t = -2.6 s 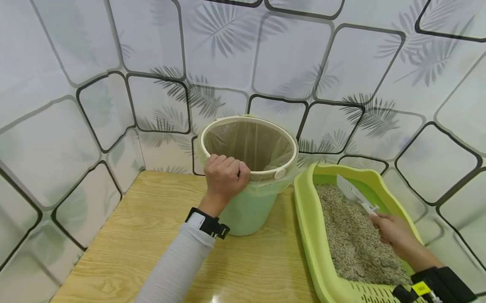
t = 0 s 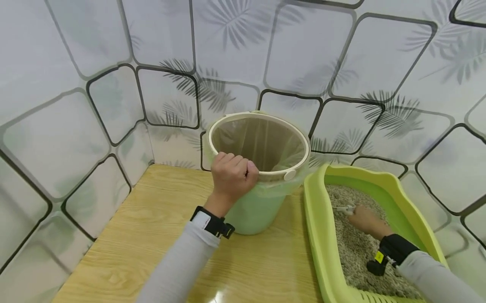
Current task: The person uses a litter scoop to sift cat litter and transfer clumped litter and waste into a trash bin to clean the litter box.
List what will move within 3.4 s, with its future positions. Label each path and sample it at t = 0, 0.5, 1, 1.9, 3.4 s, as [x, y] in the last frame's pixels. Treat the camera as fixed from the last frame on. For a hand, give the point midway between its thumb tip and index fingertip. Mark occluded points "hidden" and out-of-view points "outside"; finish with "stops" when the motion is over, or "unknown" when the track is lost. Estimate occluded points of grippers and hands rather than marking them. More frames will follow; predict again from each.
white slotted litter scoop: [341, 210] [353, 207] [379, 208] [392, 198] [372, 205]
right hand: [350, 219] [363, 224] [384, 233] [400, 229] [382, 229]

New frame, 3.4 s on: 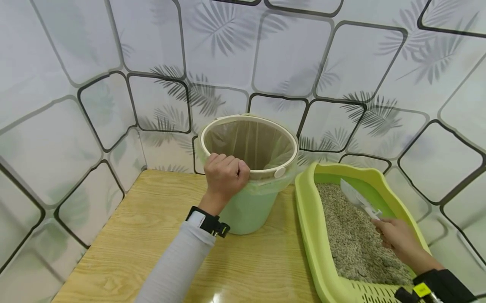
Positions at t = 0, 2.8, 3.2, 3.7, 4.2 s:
white slotted litter scoop: [358, 199] [337, 214] [336, 211] [356, 207] [364, 199]
right hand: [368, 222] [353, 222] [352, 220] [365, 224] [373, 226]

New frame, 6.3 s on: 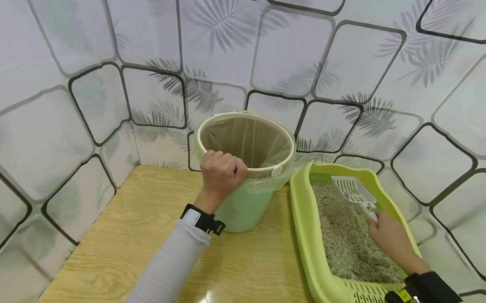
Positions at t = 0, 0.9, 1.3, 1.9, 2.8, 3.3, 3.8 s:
white slotted litter scoop: [356, 194] [361, 195] [345, 167] [267, 133] [357, 224] [341, 215] [329, 208]
right hand: [368, 221] [374, 221] [362, 190] [299, 136] [383, 237] unknown

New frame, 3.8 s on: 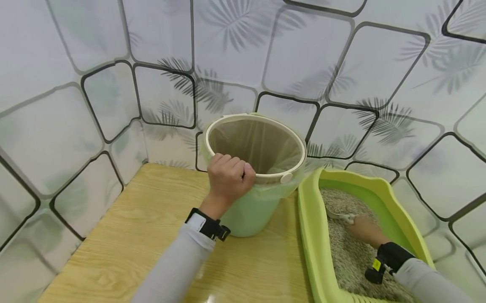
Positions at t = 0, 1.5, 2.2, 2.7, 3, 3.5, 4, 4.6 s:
white slotted litter scoop: [339, 216] [373, 202] [372, 199] [354, 203] [364, 202] [355, 208] [366, 209] [326, 129]
right hand: [351, 231] [382, 230] [389, 231] [366, 232] [376, 233] [368, 235] [377, 234] [342, 154]

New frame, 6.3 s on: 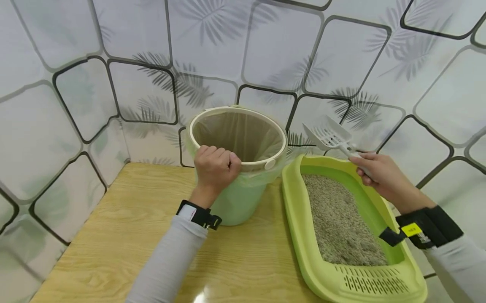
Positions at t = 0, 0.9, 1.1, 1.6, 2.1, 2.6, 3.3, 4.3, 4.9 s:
white slotted litter scoop: [333, 138] [330, 240] [323, 224] [322, 206] [325, 200] [352, 179] [366, 171] [350, 182] [338, 183]
right hand: [347, 161] [342, 247] [332, 234] [330, 217] [338, 220] [357, 212] [370, 202] [366, 210] [353, 207]

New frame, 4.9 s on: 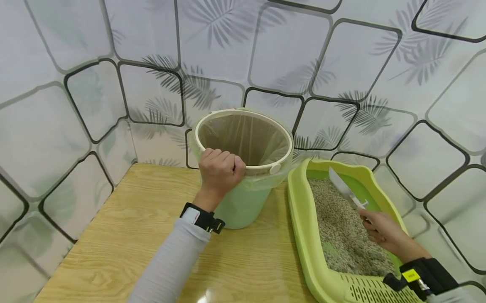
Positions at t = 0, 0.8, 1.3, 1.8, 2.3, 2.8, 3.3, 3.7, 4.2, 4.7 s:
white slotted litter scoop: [345, 188] [361, 182] [347, 183] [355, 185] [354, 185] [333, 127] [268, 122] [259, 128] [349, 136] hidden
right hand: [361, 213] [378, 212] [363, 208] [365, 213] [367, 212] [355, 155] [300, 139] [290, 133] [364, 169] unknown

